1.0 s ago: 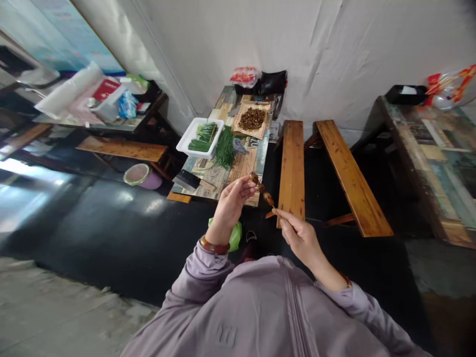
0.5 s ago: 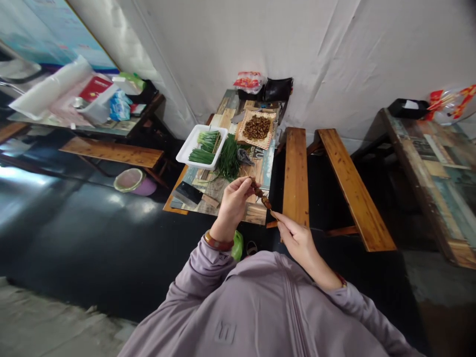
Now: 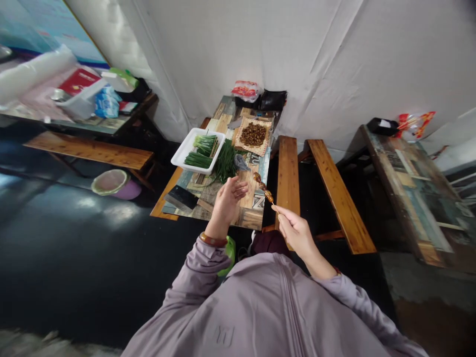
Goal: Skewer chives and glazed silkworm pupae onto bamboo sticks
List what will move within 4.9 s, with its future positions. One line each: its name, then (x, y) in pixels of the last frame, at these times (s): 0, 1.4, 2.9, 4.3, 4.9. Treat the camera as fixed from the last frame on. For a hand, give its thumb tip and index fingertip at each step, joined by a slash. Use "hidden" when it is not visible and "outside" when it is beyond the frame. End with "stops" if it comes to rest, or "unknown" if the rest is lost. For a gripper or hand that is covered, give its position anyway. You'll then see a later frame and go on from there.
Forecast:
bamboo skewer loaded with glazed pupae: (266, 192) (238, 140) (233, 143) (269, 144) (265, 143)
left hand: (231, 177)/(240, 178) (228, 162)/(230, 166) (235, 138)/(234, 141) (268, 135)/(264, 138) (263, 134)/(260, 137)
right hand: (280, 216)/(271, 207) (247, 144)/(246, 147) (245, 144)/(245, 147) (273, 148)/(269, 151) (270, 148)/(265, 150)

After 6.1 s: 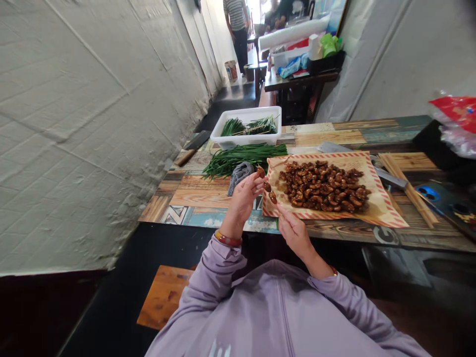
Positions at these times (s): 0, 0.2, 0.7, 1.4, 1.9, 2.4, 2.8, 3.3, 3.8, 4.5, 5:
bamboo skewer loaded with glazed pupae: (270, 193) (270, 194) (268, 198) (269, 194) (266, 192) (277, 196) (276, 190) (276, 191) (280, 186) (285, 182) (283, 186)
left hand: (257, 176)/(262, 177) (267, 190)/(270, 190) (268, 190)/(269, 187) (266, 186)/(267, 180) (272, 198)/(272, 194) (284, 200)/(282, 194) (283, 189)/(278, 188) (281, 184)/(280, 187) (283, 180)/(283, 181) (282, 191)/(283, 180) (282, 194)/(284, 188)
right hand: (280, 219)/(272, 206) (280, 218)/(272, 206) (277, 219)/(270, 207) (279, 217)/(271, 205) (275, 216)/(267, 205) (285, 222)/(277, 208) (287, 224)/(279, 217) (288, 227)/(280, 223) (288, 220)/(280, 217) (283, 214)/(277, 215) (288, 221)/(281, 206)

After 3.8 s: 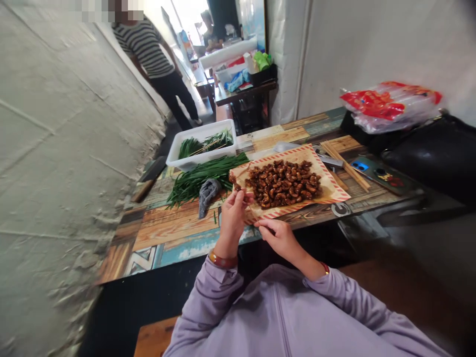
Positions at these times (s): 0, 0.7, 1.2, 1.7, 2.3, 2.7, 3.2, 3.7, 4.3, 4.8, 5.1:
bamboo skewer loaded with glazed pupae: (241, 198) (249, 198) (245, 198) (240, 192) (236, 185) (238, 184) stops
bundle of bamboo skewers: (346, 167) (346, 167) (346, 167) (346, 167) (346, 167) (346, 167) (339, 155) (362, 159) (307, 150) (329, 138) (348, 142)
steel cleaver with metal handle: (294, 147) (294, 147) (294, 147) (294, 147) (294, 147) (294, 147) (294, 147) (294, 147) (296, 147) (319, 142) (325, 145)
left hand: (243, 191)/(246, 192) (248, 201)/(246, 191) (250, 203)/(251, 198) (246, 197)/(248, 200) (245, 192)/(244, 190) (246, 193)/(242, 189) (287, 208)/(289, 203) (297, 223)/(301, 215) stops
right hand: (260, 227)/(253, 227) (252, 224)/(249, 226) (258, 229)/(252, 215) (267, 191)/(261, 192) (252, 185)/(257, 185) (285, 160)/(282, 159) (346, 172)/(347, 166) (361, 172)/(360, 167) (322, 161)/(320, 158) (343, 156)/(338, 156) (346, 169)/(341, 165)

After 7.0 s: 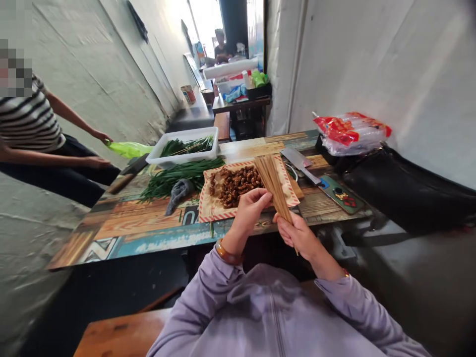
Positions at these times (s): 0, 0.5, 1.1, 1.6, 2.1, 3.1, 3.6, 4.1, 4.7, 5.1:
bundle of bamboo skewers: (277, 193) (259, 221) (259, 220) (298, 179) (299, 181) stops
single bare bamboo skewer: hidden (240, 215) (235, 224) (213, 221) (219, 219) (242, 210) (245, 207) (248, 207) stops
left hand: (274, 196)/(273, 198) (248, 225)/(252, 230) (244, 230)/(246, 237) (201, 215)/(202, 220) (212, 211)/(213, 217) (226, 222)/(230, 218) (219, 202)/(218, 200) (220, 202)/(222, 199) (213, 208)/(208, 203) (213, 209)/(213, 211)
right hand: (277, 218)/(276, 222) (262, 253)/(260, 251) (259, 251)/(260, 250) (301, 204)/(303, 202) (305, 187)/(304, 182) (248, 222)/(246, 225) (254, 217)/(252, 221) stops

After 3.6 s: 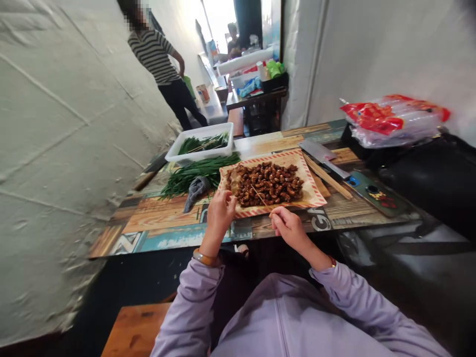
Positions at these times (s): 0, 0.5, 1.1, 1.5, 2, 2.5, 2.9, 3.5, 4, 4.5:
bamboo skewer loaded with glazed pupae: (228, 185) (228, 185) (228, 185) (228, 188) (222, 181) (229, 161) (239, 155) (234, 159) (220, 181) (230, 192)
left hand: (236, 199)/(235, 197) (237, 198)/(239, 195) (230, 204)/(225, 199) (230, 205)/(230, 207) (219, 198)/(222, 199) (226, 180)/(227, 183) (236, 173)/(236, 177) (232, 178)/(233, 182) (216, 199)/(218, 202) (228, 205)/(229, 208)

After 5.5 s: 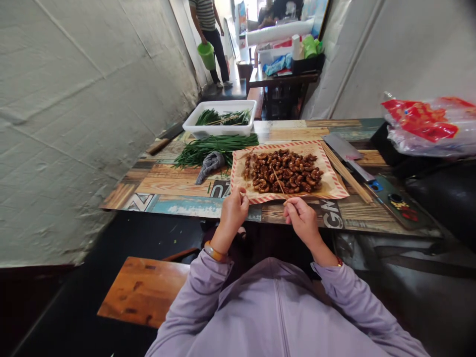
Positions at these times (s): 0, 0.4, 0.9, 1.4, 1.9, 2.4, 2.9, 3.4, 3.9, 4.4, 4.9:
single bare bamboo skewer: (283, 192) (284, 193) (286, 191) (289, 189) (285, 191) (291, 184) (288, 185) (285, 184) (297, 209) (278, 210) (267, 213)
single glazed silkworm pupa: hidden hidden (261, 181) (265, 185) (269, 198) (271, 194) (271, 193) (271, 191) (268, 182) (256, 188) (246, 193)
left hand: (244, 197)/(247, 193) (249, 190)/(248, 190) (265, 183)/(261, 184) (265, 188)/(265, 183) (273, 202)/(273, 195) (270, 198)/(272, 191) (271, 196)/(269, 189) (272, 193)/(268, 184) (270, 182)/(266, 177) (256, 187)/(252, 178) (246, 195)/(246, 186)
right hand: (288, 204)/(285, 206) (288, 204)/(285, 206) (290, 201)/(286, 204) (291, 199)/(286, 200) (272, 202)/(270, 199) (274, 198)/(274, 199) (271, 198)/(272, 198) (273, 196)/(272, 197) (297, 212)/(289, 198) (283, 220)/(274, 206) (271, 221)/(263, 210)

